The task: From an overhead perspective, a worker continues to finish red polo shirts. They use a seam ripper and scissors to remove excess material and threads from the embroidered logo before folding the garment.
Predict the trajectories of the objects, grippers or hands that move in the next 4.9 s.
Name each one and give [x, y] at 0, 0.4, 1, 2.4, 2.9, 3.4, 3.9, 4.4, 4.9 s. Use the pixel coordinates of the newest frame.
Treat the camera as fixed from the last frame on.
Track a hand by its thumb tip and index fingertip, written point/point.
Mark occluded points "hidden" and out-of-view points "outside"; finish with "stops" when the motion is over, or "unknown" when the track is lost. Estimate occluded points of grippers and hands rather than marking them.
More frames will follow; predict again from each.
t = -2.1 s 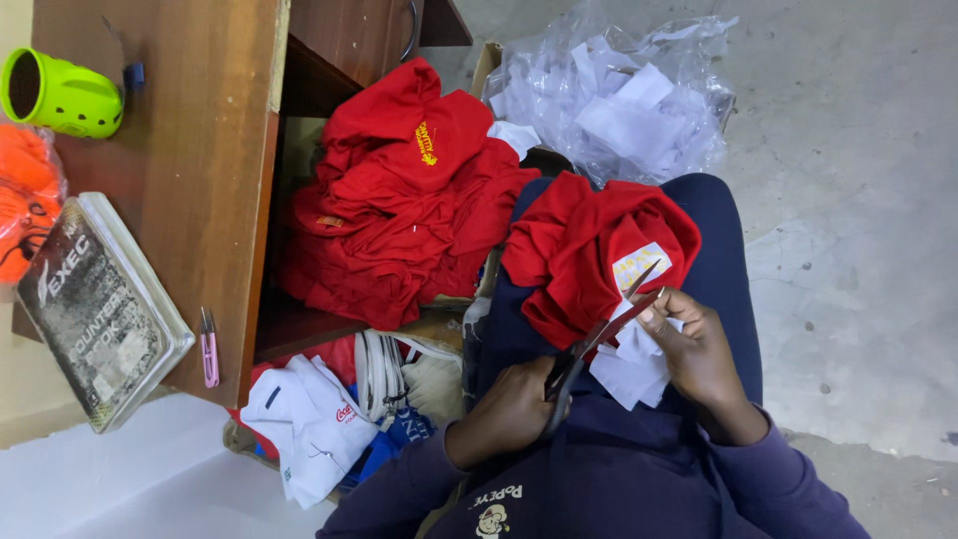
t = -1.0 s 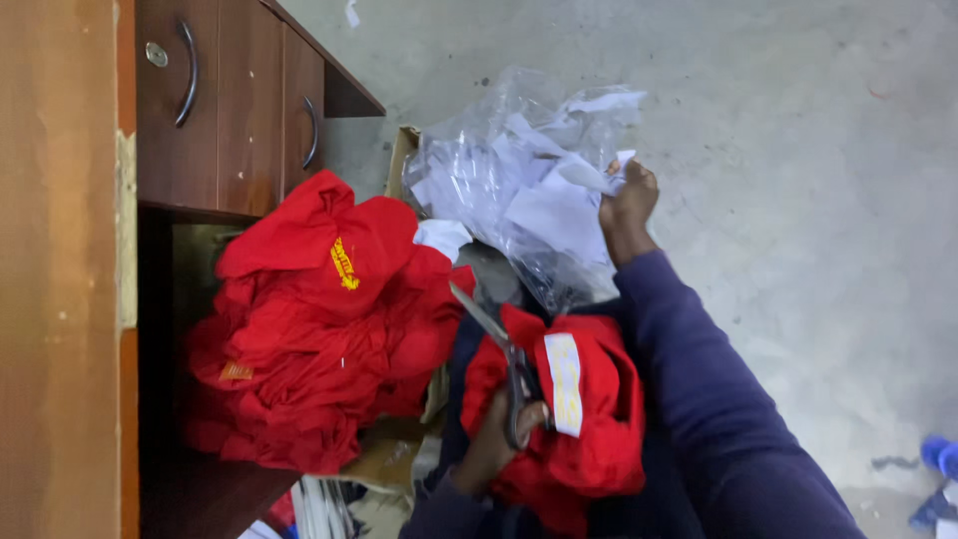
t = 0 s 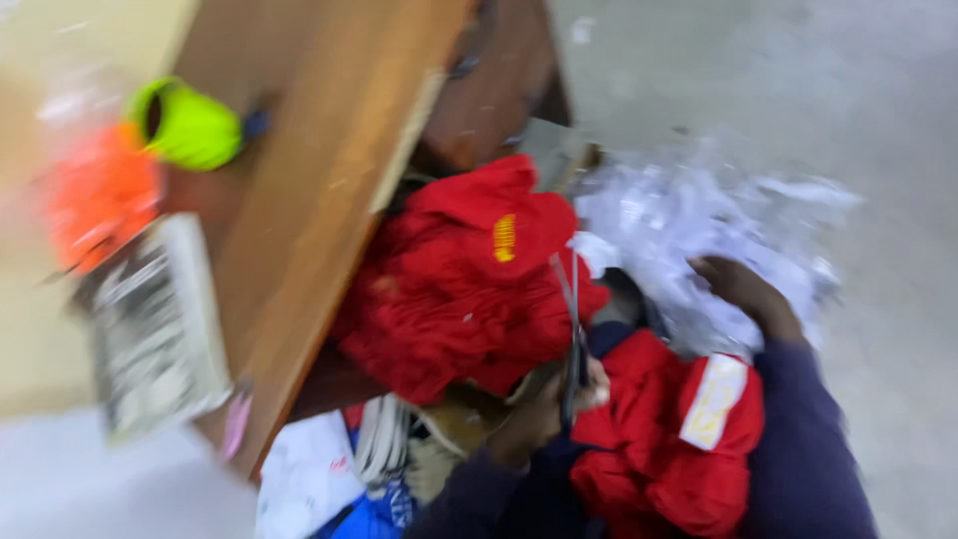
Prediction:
red polo shirt: [666, 434] outside outside outside outside outside outside outside outside
large black-handled scissors: [576, 341] [318, 328] [188, 378] stops
left hand: [602, 399]/[601, 388] [342, 364]/[330, 356] outside/[547, 518] outside outside outside outside outside outside
right hand: [690, 274]/[683, 273] [714, 499]/[722, 445] outside outside/[664, 536] outside outside outside outside outside

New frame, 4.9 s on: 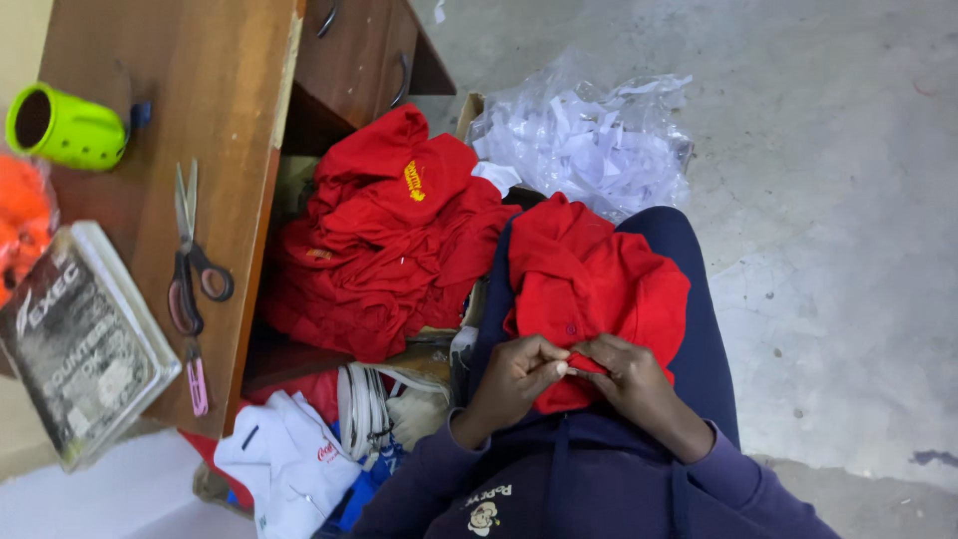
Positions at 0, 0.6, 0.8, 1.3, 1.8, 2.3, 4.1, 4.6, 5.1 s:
red polo shirt: [596, 292] [599, 291] [596, 296] [593, 301] [471, 290] [411, 178] [390, 267] [603, 286] [594, 288]
left hand: [567, 364]/[570, 357] [578, 376]/[574, 366] [563, 354]/[561, 357] [593, 270]/[613, 266] [305, 289]/[299, 306] [114, 309]/[111, 295] [196, 464]/[196, 451] [718, 417]/[723, 409] [653, 374]/[669, 374]
right hand: [575, 370]/[569, 352] [593, 378]/[586, 364] [581, 391]/[568, 369] [579, 397]/[560, 383] [548, 339]/[542, 293] [564, 43]/[549, 28] [532, 141]/[529, 142] [726, 103]/[724, 99] [695, 290]/[679, 284]

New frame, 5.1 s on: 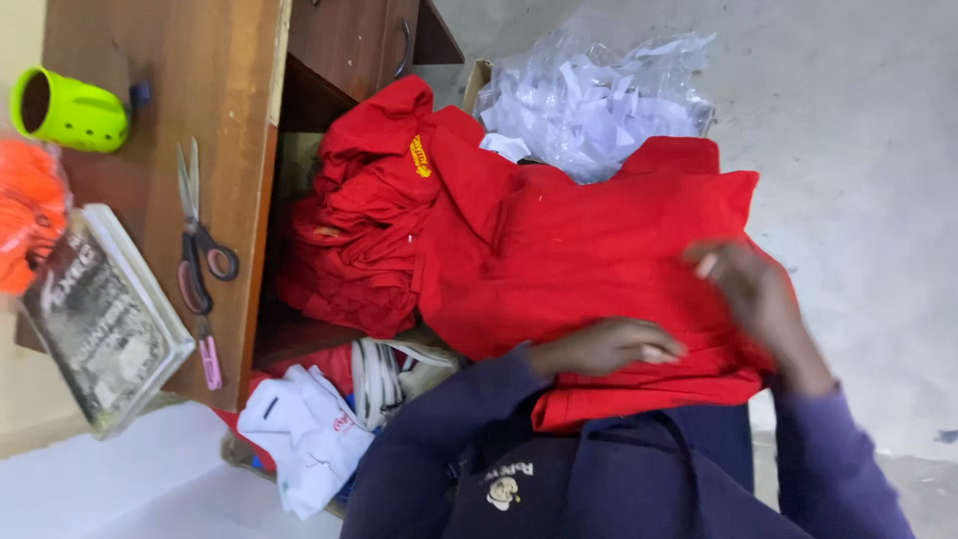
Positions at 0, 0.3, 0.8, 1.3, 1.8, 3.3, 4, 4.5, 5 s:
red polo shirt: [599, 269] [604, 280] [584, 292] [574, 274] [595, 266] [593, 263] [491, 285] [556, 284] [576, 264]
left hand: [660, 356]/[677, 355] [527, 395]/[527, 381] [388, 305]/[397, 296] [382, 255]/[380, 241] [441, 262]/[439, 240] [438, 257]/[453, 239] [224, 312]/[244, 306] [334, 295]/[342, 290] [421, 309]/[425, 291]
right hand: [703, 269]/[687, 262] [585, 426]/[590, 381] [689, 428]/[672, 424] [698, 287]/[693, 275] [699, 290]/[694, 281] [685, 305]/[679, 292] [756, 399]/[758, 359] [769, 315]/[759, 274] [772, 374]/[751, 354]

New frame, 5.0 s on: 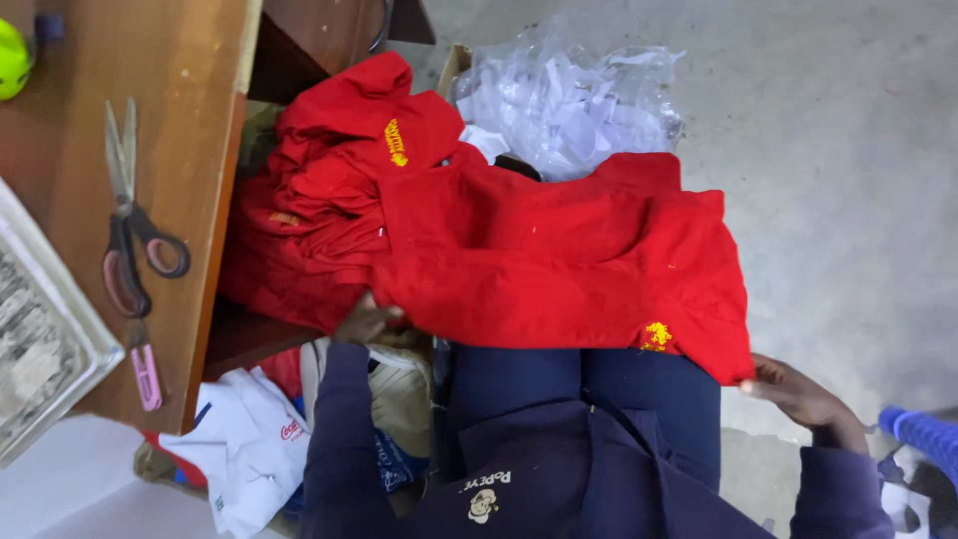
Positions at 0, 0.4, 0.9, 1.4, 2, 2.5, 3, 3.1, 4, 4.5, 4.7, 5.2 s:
red polo shirt: [561, 262] [599, 225] [573, 281] [582, 280] [606, 283] [596, 283] [596, 283] [596, 283] [589, 290] [610, 289] stops
pink thread snips: [145, 371] [145, 371] [145, 371] [145, 371] [145, 371] [145, 371] [145, 371] [145, 371] [458, 371] [614, 371] [628, 374] [627, 371]
left hand: [391, 300]/[395, 280] [352, 186]/[337, 211] [374, 312]/[347, 333] [429, 299]/[428, 295] [601, 313]/[617, 286] [615, 364]/[626, 354] [621, 353]/[620, 350] [571, 319]/[575, 319] [148, 374]/[149, 371] [601, 380]/[616, 357] [622, 384]/[631, 363] [625, 382]/[633, 365]
right hand: [741, 378]/[719, 357] [890, 208]/[884, 226] [784, 331]/[788, 342] [750, 345]/[758, 325] [619, 402]/[674, 321] [622, 403]/[674, 321] [623, 402]/[674, 321] [617, 399]/[660, 317] [658, 364]/[634, 350] [653, 381]/[636, 377] [647, 383]/[631, 375] [637, 384]/[627, 366]

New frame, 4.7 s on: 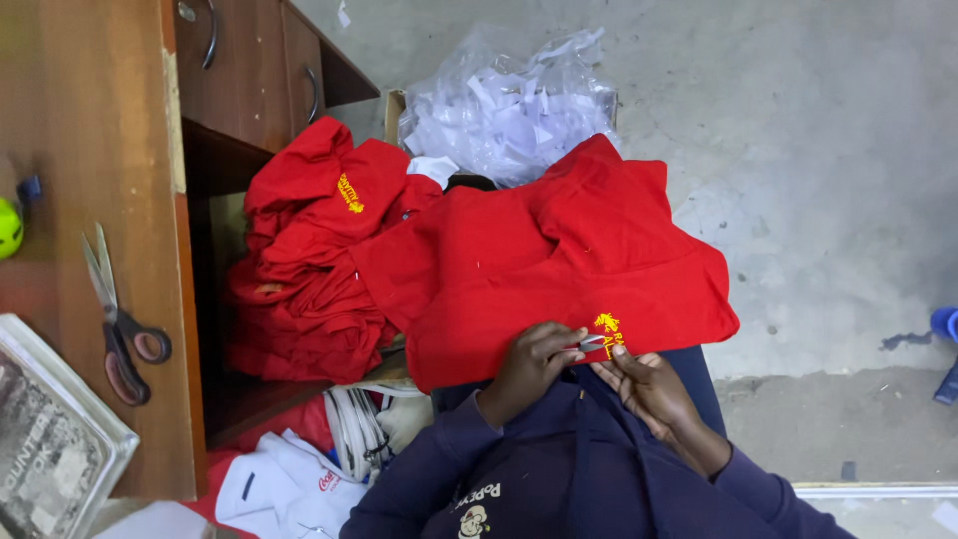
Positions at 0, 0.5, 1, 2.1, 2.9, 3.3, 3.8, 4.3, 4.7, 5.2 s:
red polo shirt: [546, 269] [555, 267] [555, 266] [564, 264] [562, 255] [556, 249] [551, 260] [547, 259] [551, 262] [550, 276]
pink thread snips: [588, 343] [588, 340] [592, 342] [594, 340] [509, 224] [535, 278] [580, 372] [559, 287] [530, 276] [419, 306]
left hand: [583, 354]/[587, 332] [587, 351]/[590, 333] [587, 350]/[592, 338] [588, 346]/[594, 334] [523, 216]/[531, 213] [609, 273]/[626, 270] [587, 352]/[611, 335] [575, 287]/[561, 299] [533, 281]/[521, 276] [165, 362]/[130, 350]
right hand: [614, 348]/[599, 343] [612, 351]/[602, 337] [612, 351]/[602, 338] [614, 350]/[603, 342] [645, 309]/[608, 317] [696, 260]/[640, 280] [684, 266]/[691, 262] [633, 271]/[628, 236] [625, 289]/[626, 241] [618, 268]/[608, 229]

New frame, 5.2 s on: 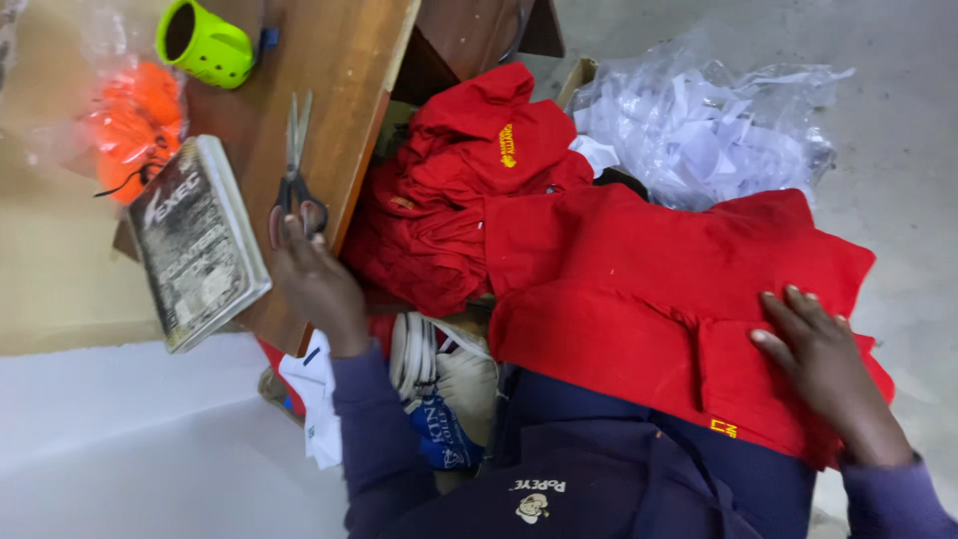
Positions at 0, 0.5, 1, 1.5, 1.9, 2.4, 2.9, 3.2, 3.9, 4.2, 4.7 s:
red polo shirt: [681, 314] [662, 306] [670, 315] [672, 322] [666, 330] [674, 332] [682, 327] [690, 332] [677, 332] [682, 327] [664, 323]
pink thread snips: [536, 285] [414, 266] [284, 246] stops
left hand: [316, 239]/[296, 217] [315, 220]/[298, 209] [578, 210]/[598, 196] [517, 264]/[525, 249] [502, 290]/[517, 275] [701, 317]/[707, 291] [730, 314]/[726, 293] [723, 305]/[711, 294] [690, 301]/[688, 274] [523, 346]/[523, 352] [513, 354]/[534, 330]
right hand: [759, 339]/[766, 294] [775, 246]/[798, 223] [786, 184]/[787, 205] [850, 357]/[841, 337] [827, 378]/[813, 359] [805, 378]/[822, 394] [843, 339]/[840, 333] [880, 320]/[879, 335] [845, 304]/[854, 273] [743, 324]/[766, 283] [569, 313]/[582, 270]

